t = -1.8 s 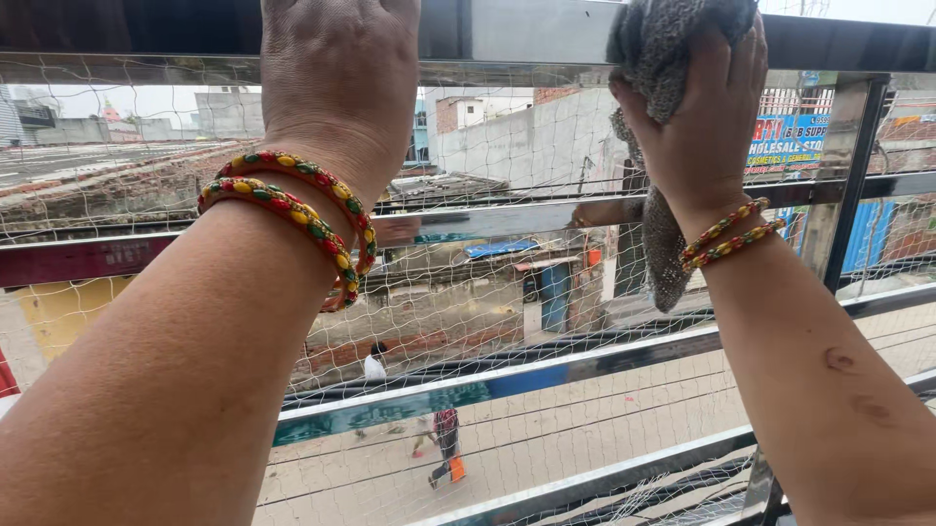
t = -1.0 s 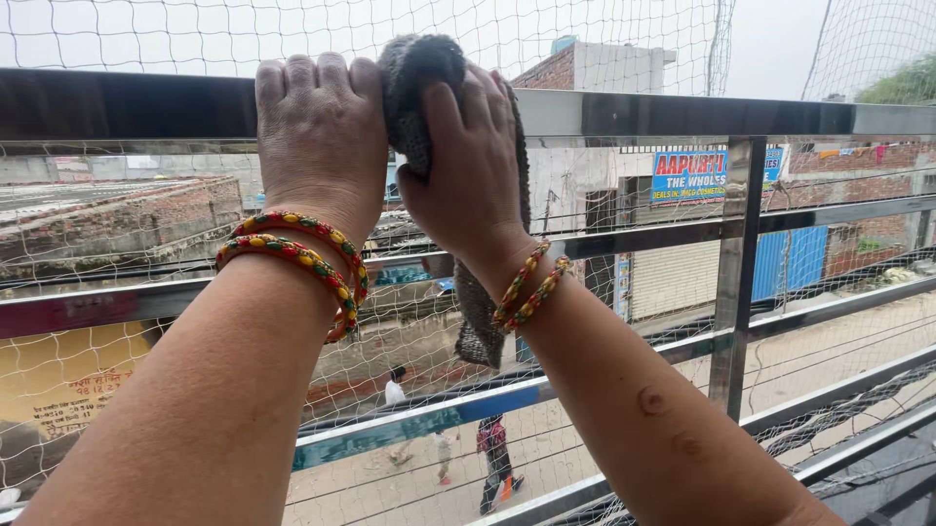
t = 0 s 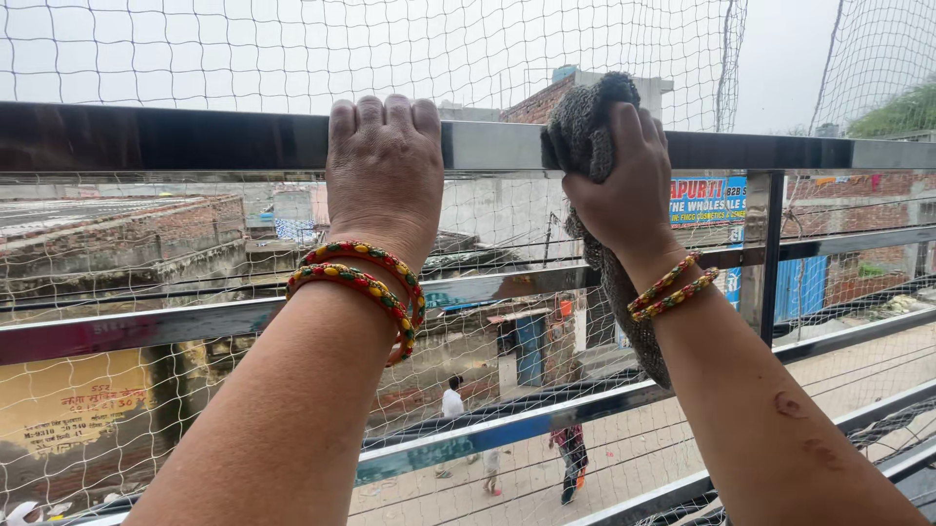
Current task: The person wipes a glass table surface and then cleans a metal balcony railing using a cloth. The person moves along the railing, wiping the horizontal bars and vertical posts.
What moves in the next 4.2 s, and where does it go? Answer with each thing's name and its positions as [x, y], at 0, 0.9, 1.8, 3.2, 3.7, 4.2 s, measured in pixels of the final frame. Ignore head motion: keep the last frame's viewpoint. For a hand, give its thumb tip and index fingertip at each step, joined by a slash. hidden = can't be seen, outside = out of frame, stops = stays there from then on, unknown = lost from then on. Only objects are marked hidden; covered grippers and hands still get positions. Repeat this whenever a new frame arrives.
grey knitted cleaning cloth: [582, 134] [545, 133] [472, 128] hidden [105, 382] [96, 352]
left hand: [422, 149]/[413, 116] [423, 146]/[417, 114] [261, 163]/[297, 85] outside [60, 307]/[26, 266] [54, 312]/[52, 271]
right hand: [576, 166]/[599, 121] [542, 166]/[567, 127] [465, 158]/[495, 116] unknown

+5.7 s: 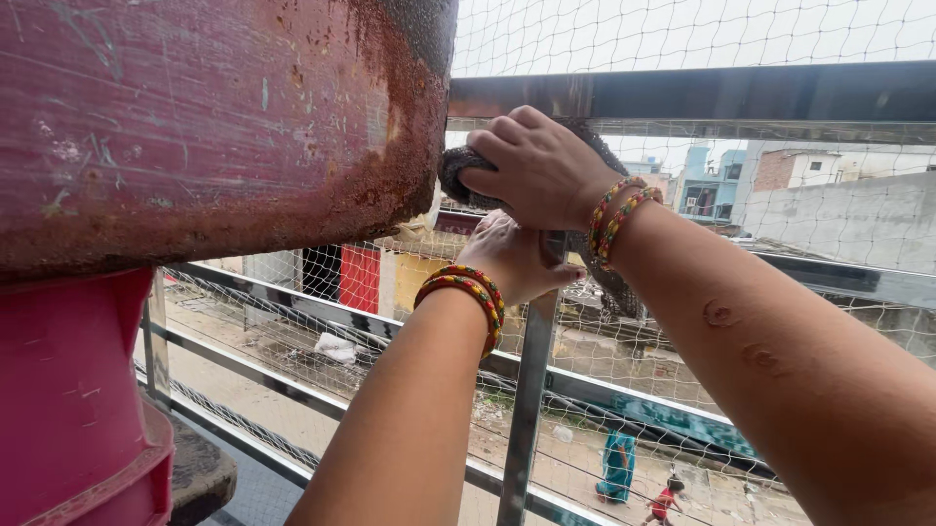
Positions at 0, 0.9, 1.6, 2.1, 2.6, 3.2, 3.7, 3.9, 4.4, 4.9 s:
grey knitted cleaning cloth: [465, 175] [608, 123] [517, 133] [579, 123] [569, 130] [586, 134] [485, 208] [499, 194] [479, 210] [500, 172]
left hand: [583, 278]/[549, 249] [569, 286]/[511, 225] [547, 272]/[516, 220] [562, 280]/[514, 217] [562, 281]/[516, 216] [561, 278]/[513, 218] [554, 281]/[544, 238] [557, 304]/[531, 237] [550, 303]/[541, 254] [560, 299]/[517, 225]
right hand: [495, 191]/[474, 179] [478, 108]/[471, 90] [433, 154]/[451, 153] [458, 129]/[452, 122] [466, 142]/[465, 140] [467, 136]/[464, 137] [496, 232]/[490, 211] [520, 226]/[511, 200] [504, 242]/[493, 214] [531, 191]/[513, 173]

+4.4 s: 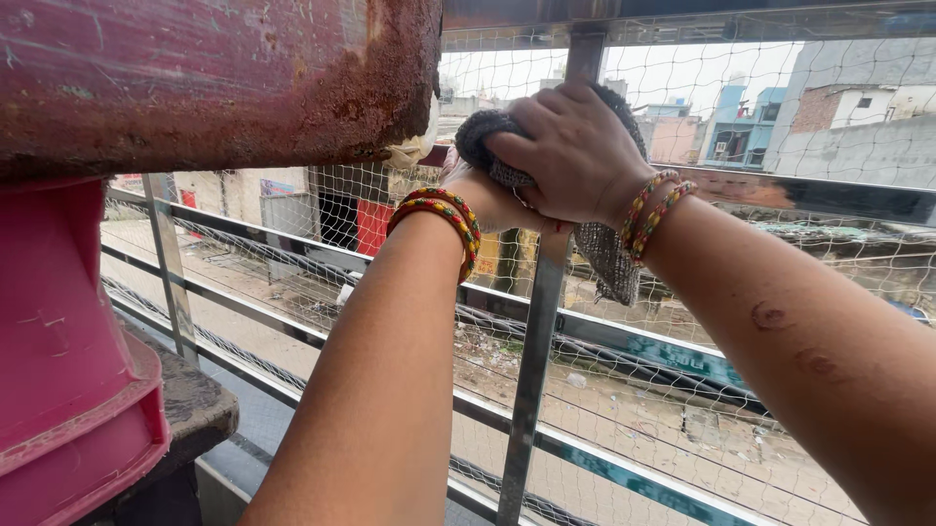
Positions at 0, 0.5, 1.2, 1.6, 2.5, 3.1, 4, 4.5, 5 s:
grey knitted cleaning cloth: [490, 146] [511, 106] [530, 96] [531, 152] [586, 206] hidden [533, 269] [507, 408] [484, 418]
left hand: [563, 244]/[554, 195] [573, 240]/[530, 165] [586, 250]/[535, 162] [591, 249]/[538, 170] [623, 323]/[582, 285] [613, 350]/[586, 279] [478, 376]/[480, 357] [434, 407]/[440, 378] [445, 420]/[442, 408]
right hand: [516, 180]/[504, 150] [545, 126]/[525, 105] [560, 130]/[541, 111] [560, 184]/[552, 163] [601, 209]/[592, 180] unknown

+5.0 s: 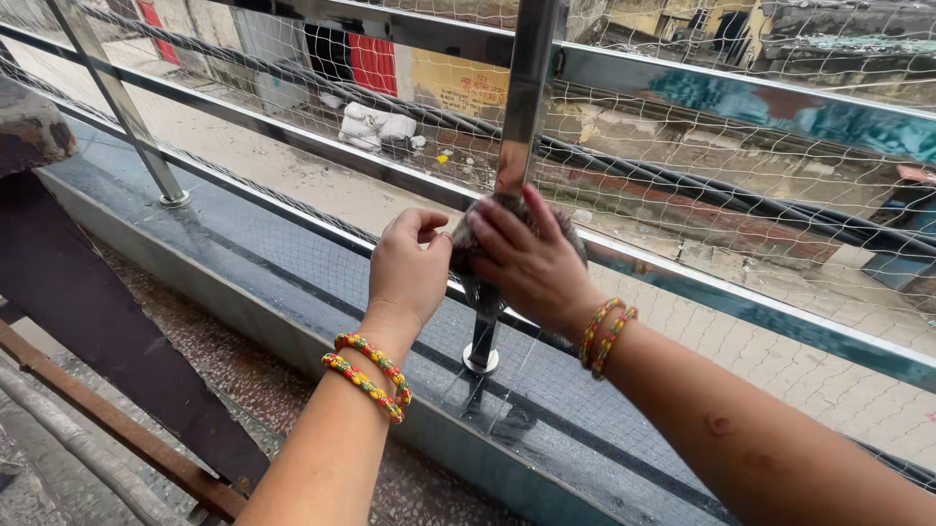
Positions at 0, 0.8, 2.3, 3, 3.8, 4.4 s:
grey knitted cleaning cloth: [490, 234] [549, 330] [450, 371] [463, 310] [417, 288] [329, 261]
left hand: [443, 232]/[441, 219] [483, 258]/[465, 252] [444, 280]/[463, 300] [442, 277]/[437, 266] [491, 308]/[477, 287] [378, 263]/[360, 246]
right hand: [494, 272]/[480, 261] [507, 352]/[496, 340] [482, 329]/[491, 305] [477, 287]/[484, 258] [522, 355]/[518, 348] [519, 367]/[530, 373]

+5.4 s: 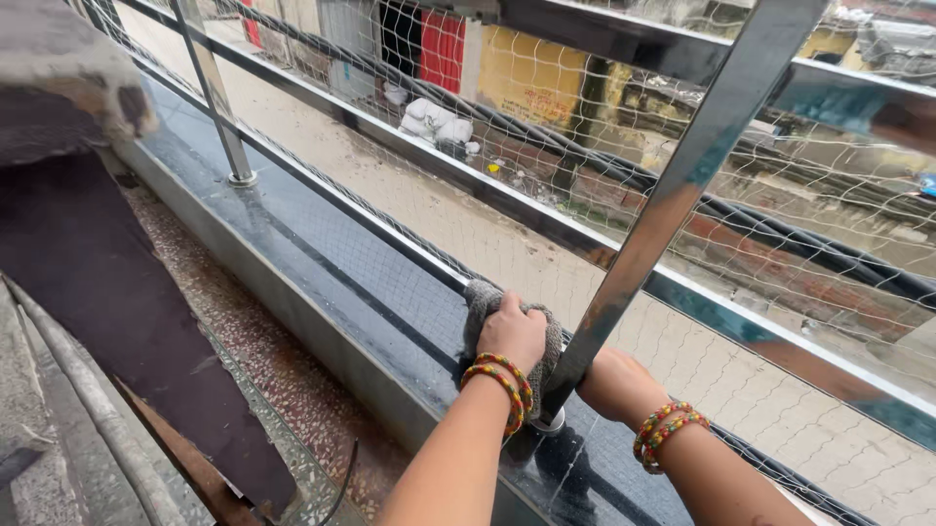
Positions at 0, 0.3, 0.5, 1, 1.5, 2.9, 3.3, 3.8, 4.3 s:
grey knitted cleaning cloth: [497, 314] [577, 309] [572, 245] [549, 215] [489, 167] [630, 178] outside [663, 2] outside
left hand: [528, 309]/[513, 299] [552, 250]/[542, 253] [563, 203]/[548, 196] [600, 238]/[601, 208] [531, 183]/[532, 165] [614, 130]/[609, 140] outside outside/[776, 18] outside
right hand: [579, 373]/[573, 371] [586, 384]/[589, 376] [584, 427]/[603, 387] [704, 182]/[736, 172] [669, 167]/[767, 123] [684, 180]/[789, 135] [695, 193]/[838, 147] [702, 201]/[821, 158] [709, 201]/[830, 153]

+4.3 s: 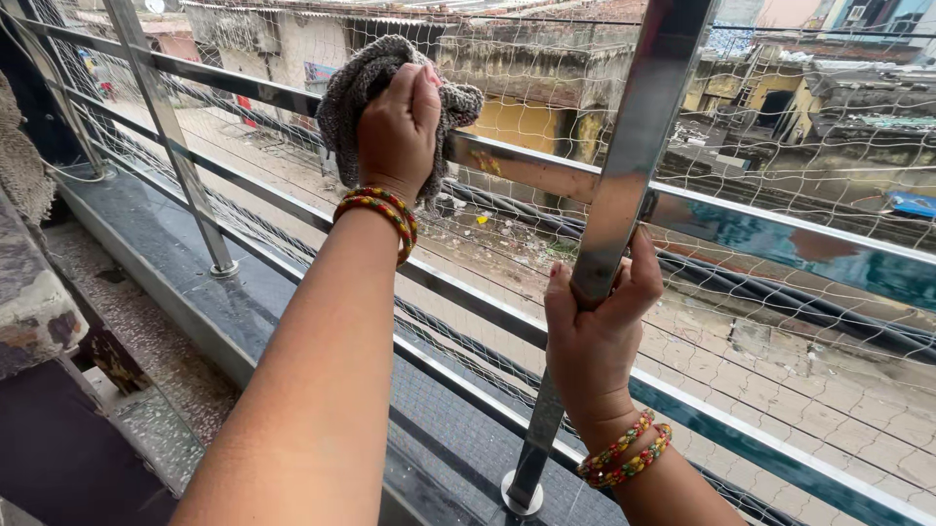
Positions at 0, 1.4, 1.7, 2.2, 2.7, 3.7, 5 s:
grey knitted cleaning cloth: [373, 99] [509, 104] outside outside outside [457, 10] outside
left hand: [422, 74]/[433, 87] [531, 62]/[530, 62] outside outside outside outside [536, 9]/outside
right hand: [557, 277]/[631, 235] [533, 273]/[611, 229] [537, 267]/[608, 225] [539, 263]/[611, 223] [539, 264]/[609, 226] [565, 273]/[628, 210] outside

